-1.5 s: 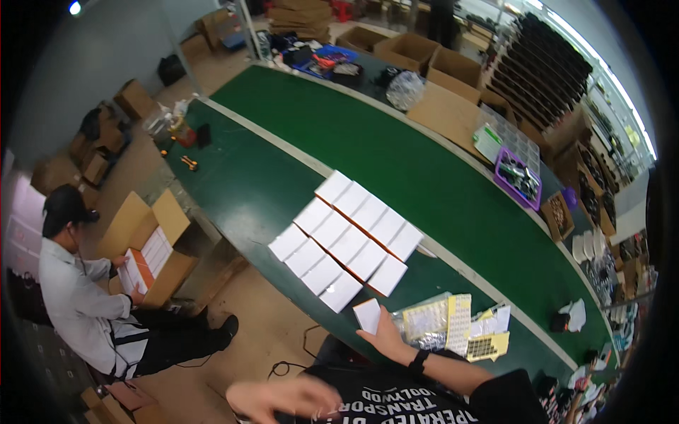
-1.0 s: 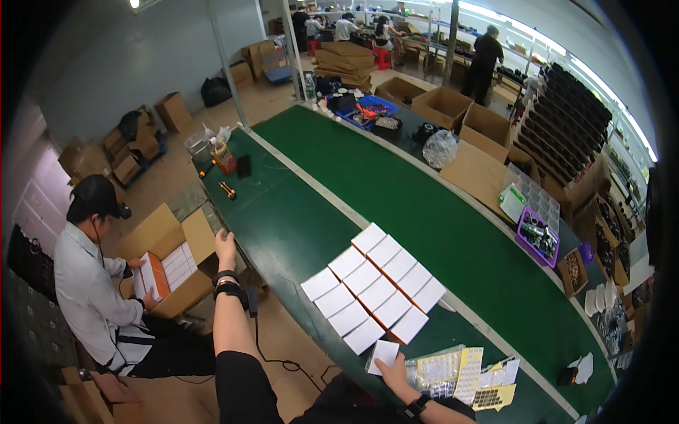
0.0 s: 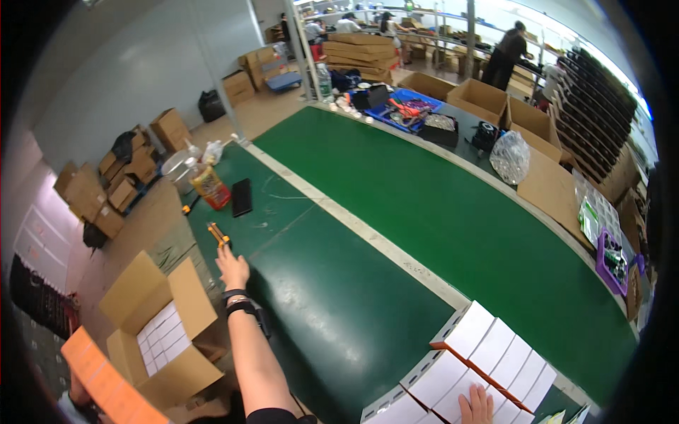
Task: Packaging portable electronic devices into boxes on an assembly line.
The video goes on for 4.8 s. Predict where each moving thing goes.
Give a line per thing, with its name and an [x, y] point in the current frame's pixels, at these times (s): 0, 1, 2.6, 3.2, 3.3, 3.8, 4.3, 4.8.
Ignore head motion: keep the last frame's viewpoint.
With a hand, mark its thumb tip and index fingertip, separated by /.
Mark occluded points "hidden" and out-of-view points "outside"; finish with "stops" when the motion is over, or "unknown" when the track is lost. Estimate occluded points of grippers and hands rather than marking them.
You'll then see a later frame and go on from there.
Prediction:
orange and black utility knife: [219, 235] [265, 273] hidden hidden hidden hidden hidden hidden
white and orange product box: hidden hidden outside [554, 407] [558, 393] [543, 392] stops
left hand: [242, 258]/[224, 244] [273, 289]/[275, 284] outside [541, 420]/[557, 396] [545, 405]/[561, 380] [529, 407]/[541, 375] stops

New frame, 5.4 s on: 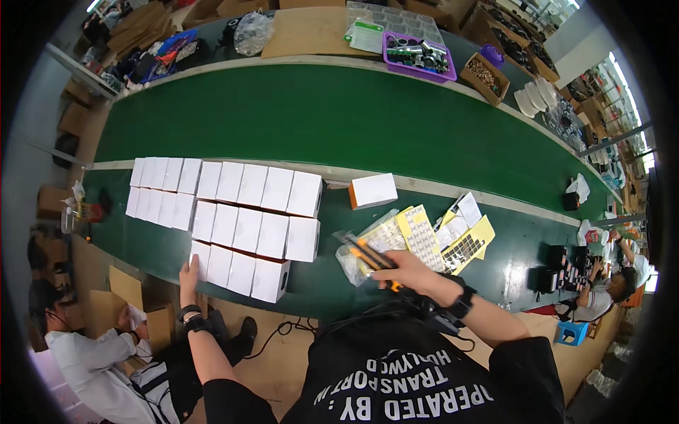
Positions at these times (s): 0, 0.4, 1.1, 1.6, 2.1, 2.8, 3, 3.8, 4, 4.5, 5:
orange and black utility knife: [370, 258] [331, 273] [378, 253] [502, 248] [426, 227] [395, 231] [393, 233] [398, 231] [392, 232] [423, 233] [430, 256]
white and orange product box: [269, 280] [323, 279] [336, 280] [371, 248] [371, 217] [373, 217] [373, 217] [375, 217] stops
white and orange product box: [242, 273] [296, 282] [298, 272] [298, 272] [298, 272] [298, 272] [298, 272] [298, 272] [298, 272] [298, 272] [328, 282]
white and orange product box: [219, 266] [271, 289] [277, 290] stops
white and orange product box: [199, 260] [247, 297] [246, 291] stops
left hand: [194, 256]/[193, 259] [244, 298]/[241, 297] [308, 314]/[334, 275] [361, 267]/[368, 235] [362, 236]/[348, 202] [364, 235]/[352, 207] [364, 236]/[353, 207] [364, 235]/[355, 206] [365, 235]/[356, 206] [357, 253]/[350, 216] [313, 292]/[326, 272]
right hand: [373, 277]/[374, 271] [336, 289]/[337, 278] [373, 272]/[377, 264] [488, 262]/[490, 255] [440, 242]/[435, 222] [414, 238]/[410, 230] [414, 237]/[408, 229] [421, 238]/[411, 224] [411, 239]/[406, 230] [440, 247]/[433, 232] [441, 272]/[438, 253]

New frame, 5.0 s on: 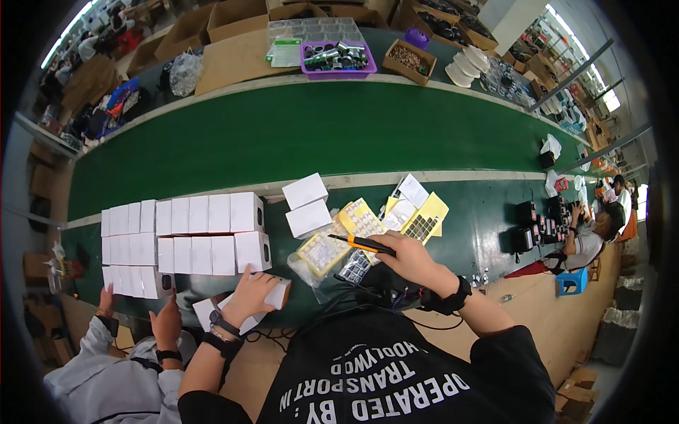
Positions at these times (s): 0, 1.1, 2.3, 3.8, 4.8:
orange and black utility knife: [364, 244] [308, 287] [324, 277] [297, 309] [300, 306]
white and orange product box: [276, 293] [286, 281] [289, 279] [293, 275] [293, 275]
white and orange product box: [242, 315] [242, 315] [242, 315] [263, 309] [265, 308]
left hand: [271, 305]/[277, 284] [283, 299]/[269, 274] [285, 299]/[271, 274] [273, 318]/[246, 298] [272, 318]/[252, 300]
right hand: [380, 257]/[371, 239] [330, 284]/[318, 276] [342, 278]/[337, 271] [319, 312]/[301, 303] [316, 308]/[309, 302]

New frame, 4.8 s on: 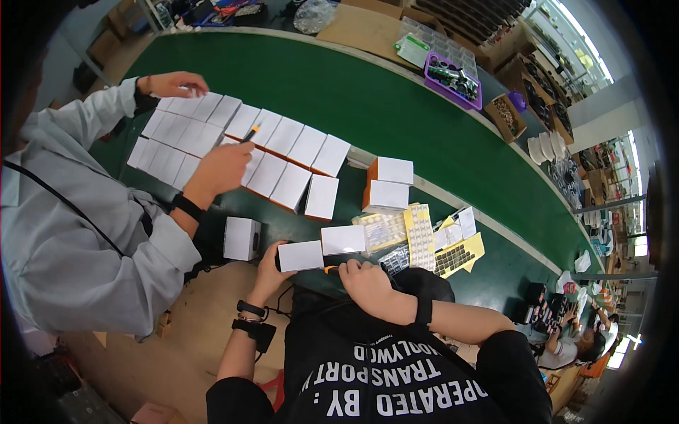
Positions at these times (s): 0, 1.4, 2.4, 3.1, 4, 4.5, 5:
orange and black utility knife: [336, 270] [306, 237] [278, 235] stops
white and orange product box: [300, 257] [308, 272] [283, 271] hidden [456, 303] [451, 293] [469, 296]
black cap with wires: [426, 286] [426, 286] [422, 294] [418, 286] [410, 286] stops
left hand: [295, 271]/[286, 244] [308, 287]/[290, 263] [292, 277]/[276, 251] [350, 268]/[347, 257] [444, 302]/[459, 271] [447, 294]/[459, 260] [459, 293]/[469, 262]
right hand: [354, 278]/[351, 270] [321, 245]/[321, 241] [436, 306]/[452, 286] [444, 280]/[449, 276] [464, 312]/[477, 289] [462, 296]/[473, 276] [477, 307]/[481, 304]

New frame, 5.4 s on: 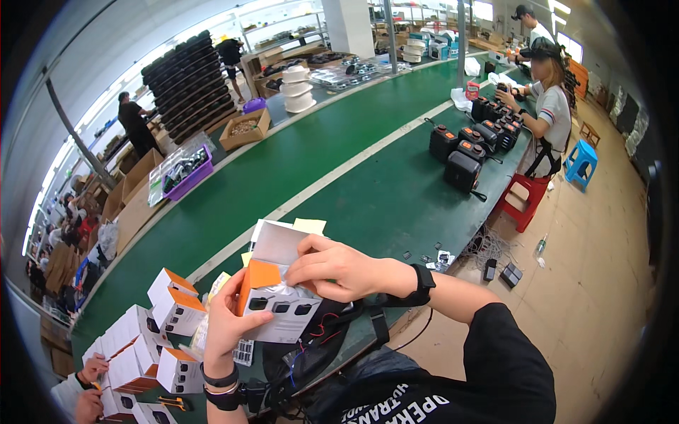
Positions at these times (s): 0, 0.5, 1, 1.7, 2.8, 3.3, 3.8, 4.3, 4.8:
white and orange product box: [278, 300] [270, 285] [274, 234] [236, 216] [253, 184] stops
black portable speaker with orange buttons: hidden hidden hidden [321, 222] [330, 221] [327, 204] [298, 267] [221, 322] [230, 326]
white protective bag: [286, 278] [282, 256] [282, 196] [326, 216] [225, 177] [219, 173] stops
small coiled black cable: hidden hidden hidden hidden hidden [323, 221] [323, 221] [320, 231] [301, 144]
left hand: [273, 316]/[253, 269] [269, 295]/[249, 261] [271, 239]/[264, 234] [227, 214]/[229, 226] [183, 187]/[189, 183] [255, 225]/[247, 220] [246, 256]/[309, 252] [178, 336]/[212, 306] [181, 348]/[216, 312]
right hand: [311, 279]/[296, 278] [293, 265]/[287, 253] [291, 186]/[294, 189] [341, 186]/[333, 190] [333, 225]/[337, 218] [337, 195]/[332, 207] [316, 296]/[308, 235] [330, 222]/[323, 222] [266, 270]/[244, 228]

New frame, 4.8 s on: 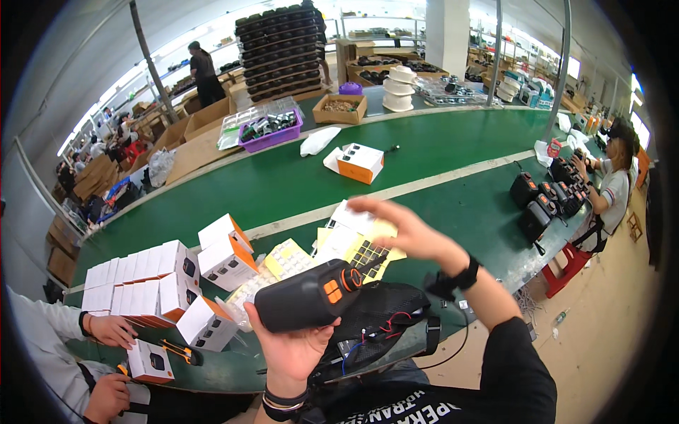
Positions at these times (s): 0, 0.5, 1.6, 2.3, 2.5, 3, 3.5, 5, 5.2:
white and orange product box: [207, 324] [207, 324] [207, 324] [207, 324] [207, 324] [207, 324] [209, 318] [310, 366] [310, 362]
black portable speaker with orange buttons: [308, 297] [356, 324] [392, 337] [366, 306] [373, 303] [360, 304] [375, 171] [408, 175] [408, 175]
left hand: [238, 304]/[298, 278] [270, 313]/[342, 293] [328, 317]/[331, 299] [304, 290]/[347, 281] [310, 292]/[346, 279] [292, 316]/[318, 280] [214, 326]/[203, 311] [315, 386]/[279, 344] [319, 381]/[280, 341]
right hand: [369, 252]/[354, 203] [384, 352]/[358, 277] [393, 296]/[367, 280] [359, 349]/[372, 261] [351, 340]/[371, 258] [357, 320]/[366, 261] [370, 176]/[390, 167] [347, 372]/[309, 335] [341, 369]/[306, 326]

